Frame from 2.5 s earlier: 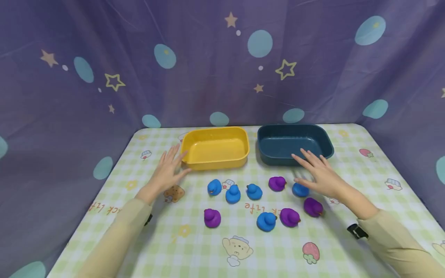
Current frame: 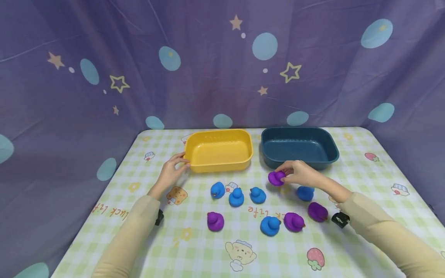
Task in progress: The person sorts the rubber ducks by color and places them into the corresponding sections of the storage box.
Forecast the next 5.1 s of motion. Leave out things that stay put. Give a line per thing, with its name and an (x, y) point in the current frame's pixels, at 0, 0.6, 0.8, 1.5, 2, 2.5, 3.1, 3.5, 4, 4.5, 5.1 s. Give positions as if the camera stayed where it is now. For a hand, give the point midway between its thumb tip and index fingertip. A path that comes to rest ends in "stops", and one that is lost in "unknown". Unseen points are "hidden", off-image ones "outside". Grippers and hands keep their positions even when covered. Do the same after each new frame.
purple rubber duck: (277, 178) (267, 162) (263, 158) (249, 146) (237, 147) (233, 152) (233, 155) stops
right hand: (273, 176) (263, 161) (259, 156) (244, 144) (233, 145) (227, 149) (228, 151) (227, 152) (227, 148) (234, 152) (248, 161)

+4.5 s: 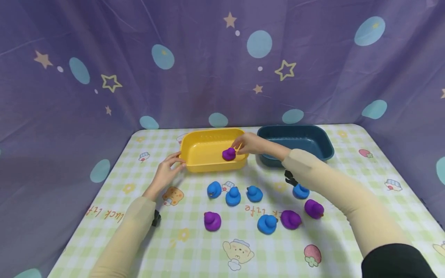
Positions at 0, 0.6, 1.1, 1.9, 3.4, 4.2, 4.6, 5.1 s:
purple rubber duck: (314, 209) (314, 209) (314, 209) (314, 209) (314, 209) (314, 209) (314, 209) (311, 200)
right hand: (230, 151) (244, 160) (259, 170) (292, 189) (309, 210) (309, 210) (308, 210) (306, 201)

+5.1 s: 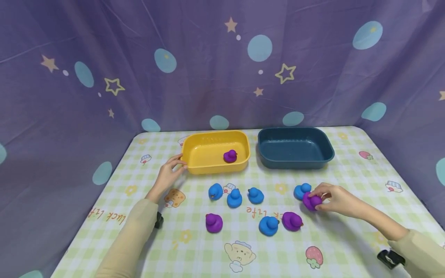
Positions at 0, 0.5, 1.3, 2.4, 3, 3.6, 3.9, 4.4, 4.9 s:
purple rubber duck: (312, 201) (304, 186) (287, 166) (259, 152) (246, 147) (231, 150) (226, 150) (221, 152) (219, 156)
right hand: (307, 203) (299, 188) (281, 169) (254, 153) (240, 147) (226, 149) (221, 149) (216, 150) (214, 155)

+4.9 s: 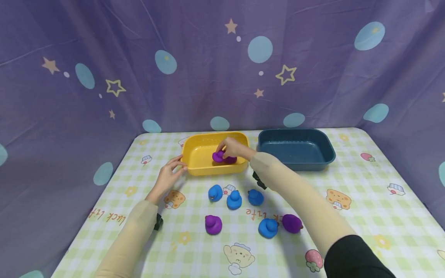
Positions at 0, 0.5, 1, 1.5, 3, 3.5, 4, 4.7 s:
right hand: (215, 156) (214, 157) (213, 159) (212, 157) (236, 180) (253, 195) (272, 205) (282, 219)

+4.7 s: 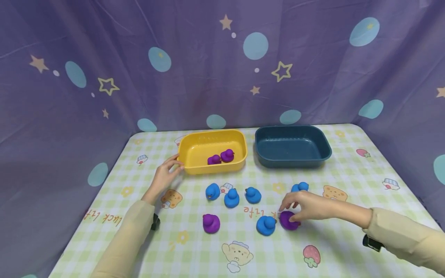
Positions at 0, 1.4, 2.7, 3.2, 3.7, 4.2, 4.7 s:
purple rubber duck: (289, 221) (290, 221) (286, 210) (279, 197) (270, 184) (260, 168) (249, 152)
right hand: (280, 217) (286, 225) (283, 212) (276, 199) (266, 186) (256, 169) (245, 151)

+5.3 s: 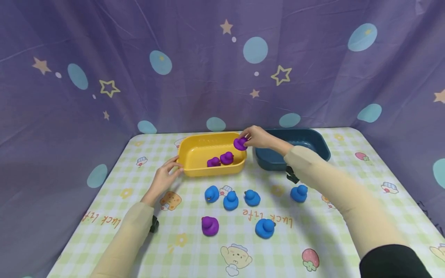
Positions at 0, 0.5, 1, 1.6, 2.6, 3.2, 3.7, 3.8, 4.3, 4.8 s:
right hand: (236, 142) (232, 141) (229, 142) (228, 146) (228, 146) (219, 150) (213, 165) (212, 169) (206, 189) (203, 208)

